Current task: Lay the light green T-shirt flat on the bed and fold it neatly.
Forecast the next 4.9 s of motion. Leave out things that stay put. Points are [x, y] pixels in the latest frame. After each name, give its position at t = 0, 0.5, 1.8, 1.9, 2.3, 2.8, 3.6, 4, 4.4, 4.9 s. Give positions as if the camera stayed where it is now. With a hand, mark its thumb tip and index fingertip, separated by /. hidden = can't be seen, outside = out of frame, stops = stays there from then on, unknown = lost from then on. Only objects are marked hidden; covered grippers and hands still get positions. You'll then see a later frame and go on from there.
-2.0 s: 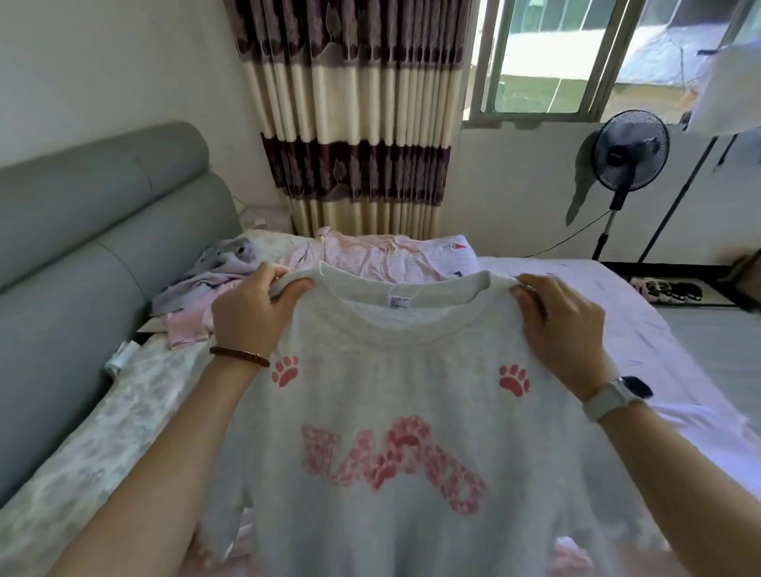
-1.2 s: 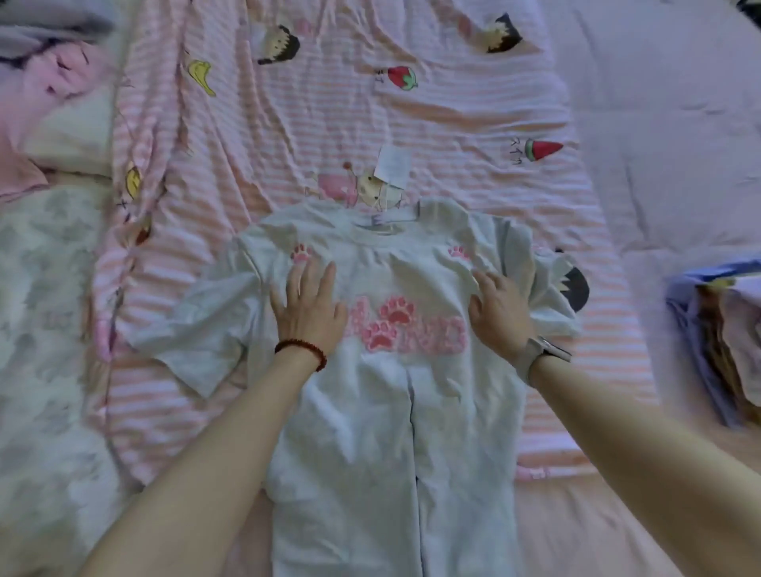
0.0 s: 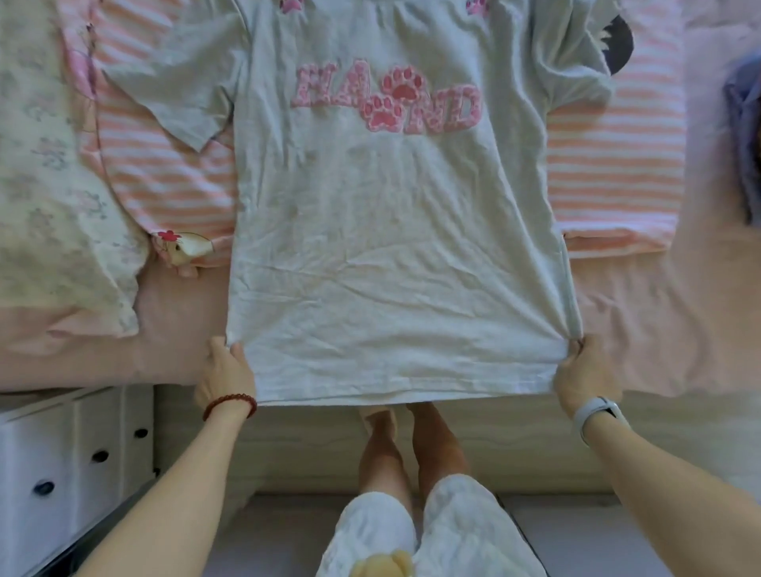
light green T-shirt: [390, 184] [397, 187] [442, 113] [454, 109] [493, 91] [490, 104] [414, 148] [403, 155] [392, 159] [397, 172]
left hand: [230, 344]/[222, 345] [328, 390]/[334, 348] outside outside/[589, 14] outside outside [423, 44]/[450, 36] [456, 36]/[450, 37] [352, 54]/[342, 44] [151, 79]/[160, 99]
right hand: [580, 347]/[576, 354] [472, 367]/[471, 331] [601, 79]/[602, 90] [625, 73]/[615, 92] [652, 77]/[650, 93] [633, 107]/[637, 112] [516, 156]/[510, 145] [516, 127]/[519, 96] [455, 126]/[455, 82] [303, 137]/[292, 101]

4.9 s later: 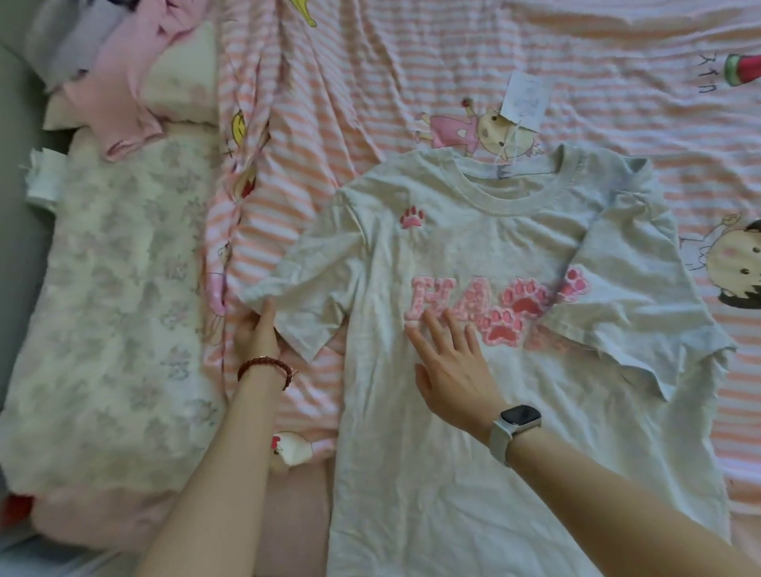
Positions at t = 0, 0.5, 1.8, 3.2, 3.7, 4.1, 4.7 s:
light green T-shirt: [517, 393] [489, 389] [492, 403] [524, 348] [554, 452] [516, 479] [525, 482]
left hand: [274, 294]/[279, 307] [228, 233]/[225, 238] [418, 396]/[406, 383] [443, 159]/[430, 164] [464, 370]/[461, 354] [402, 534]/[421, 492] [506, 397]/[521, 349]
right hand: [417, 358]/[407, 317] [407, 344]/[402, 309] [518, 284]/[523, 271] [628, 165]/[631, 164] [705, 365]/[700, 361] [698, 562]/[646, 523] [591, 405]/[578, 361]

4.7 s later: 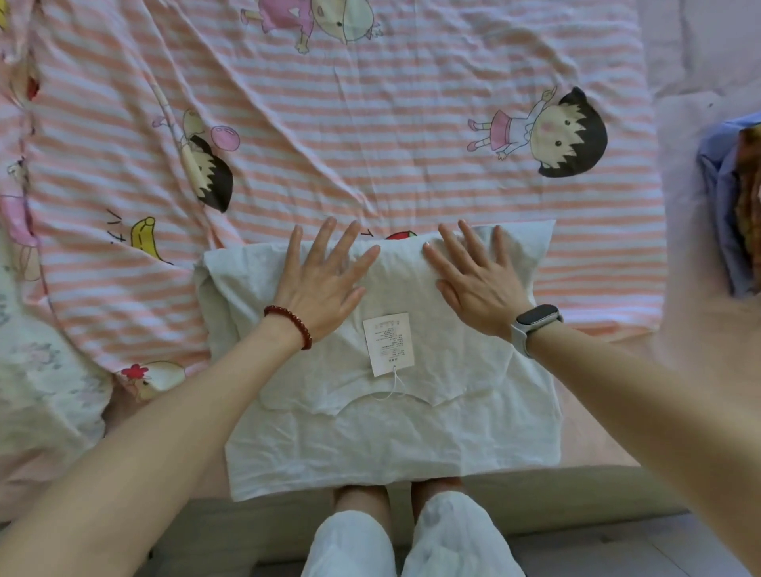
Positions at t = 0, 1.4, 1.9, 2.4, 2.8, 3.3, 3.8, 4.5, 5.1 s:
light green T-shirt: [386, 357] [376, 237] [369, 230] [373, 276] [373, 280] [379, 277] [390, 145] [369, 155] [256, 106]
left hand: [363, 285]/[372, 238] [195, 63]/[192, 61] [190, 145]/[187, 142] [224, 373]/[237, 360] [289, 253]/[279, 211] [252, 227]/[240, 221] [250, 111]/[218, 48] [390, 223]/[389, 177] [201, 191]/[221, 188]
right hand: [440, 282]/[429, 245] [572, 66]/[570, 65] [582, 151]/[577, 156] [537, 352]/[527, 335] [479, 259]/[477, 225] [543, 210]/[547, 212] [558, 97]/[596, 60] [550, 181]/[544, 179] [285, 73]/[270, 91]

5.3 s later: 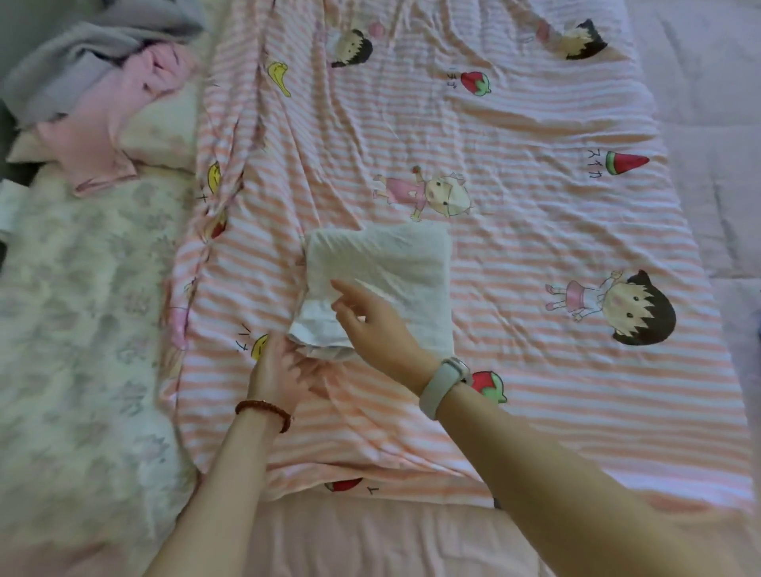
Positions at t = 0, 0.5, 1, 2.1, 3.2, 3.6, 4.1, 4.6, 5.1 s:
light green T-shirt: [378, 288] [372, 291] [375, 295] [382, 296] [382, 294] [373, 290] [363, 294] [366, 299] [368, 298]
left hand: [291, 333]/[313, 331] [310, 306]/[310, 308] [303, 312]/[300, 313] [309, 331]/[292, 310] [362, 258]/[346, 223] [337, 223]/[323, 223] [301, 256]/[294, 266] [393, 308]/[389, 272] [397, 252]/[388, 235]
right hand: [338, 305]/[328, 280] [408, 356]/[432, 301] [464, 361]/[445, 315] [434, 235]/[437, 236] [425, 269]/[433, 234] [417, 268]/[426, 232] [398, 279]/[409, 246] [408, 338]/[416, 307] [428, 316]/[440, 311]

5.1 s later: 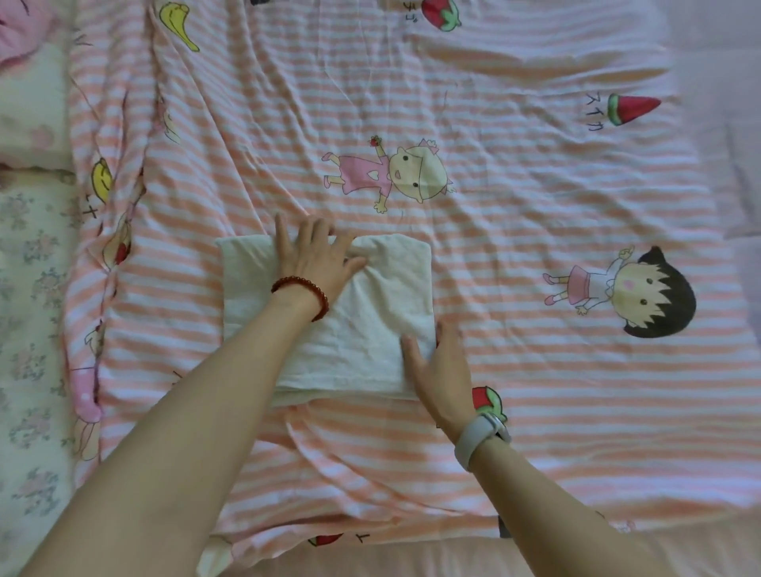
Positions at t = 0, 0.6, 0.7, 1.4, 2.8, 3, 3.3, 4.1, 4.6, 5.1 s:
light green T-shirt: [333, 315] [384, 327] [383, 328] [474, 384] outside outside outside outside outside outside
left hand: [362, 253]/[349, 231] [360, 312]/[308, 285] [376, 302]/[324, 267] [391, 369]/[398, 352] outside outside outside outside outside unknown
right hand: [407, 332]/[422, 322] [475, 332]/[489, 304] [473, 317]/[491, 284] [605, 404]/[607, 351] outside outside outside outside outside unknown

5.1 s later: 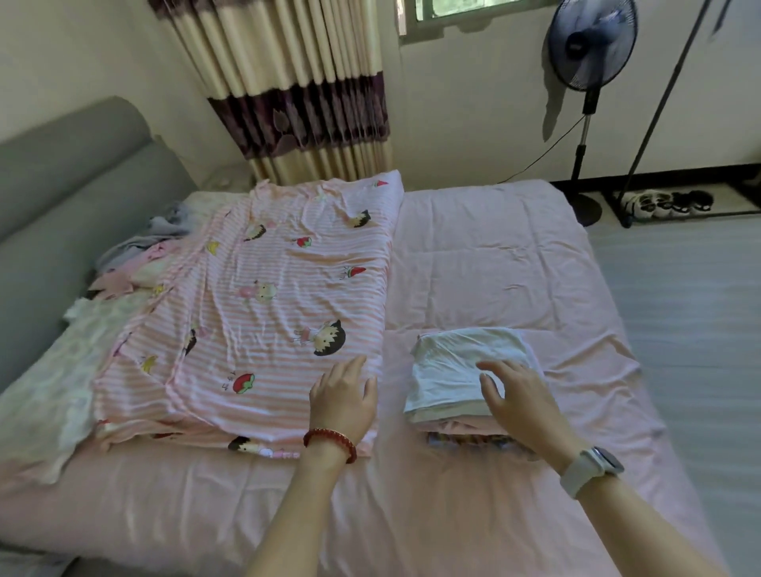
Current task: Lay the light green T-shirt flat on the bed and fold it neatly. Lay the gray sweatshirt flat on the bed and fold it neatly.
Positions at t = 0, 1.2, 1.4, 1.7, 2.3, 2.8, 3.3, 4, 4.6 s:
left hand: [369, 372]/[363, 347] outside outside [715, 158]/[696, 152] [575, 117]/[564, 118] [518, 100]/[508, 104] [460, 113]/[453, 118] [328, 125]/[320, 130] [242, 152]/[235, 159]
right hand: [481, 373]/[474, 359] outside outside outside [611, 102]/[601, 108] [537, 82]/[539, 86] [466, 96]/[462, 103] [332, 118]/[327, 122] [239, 139]/[233, 145]

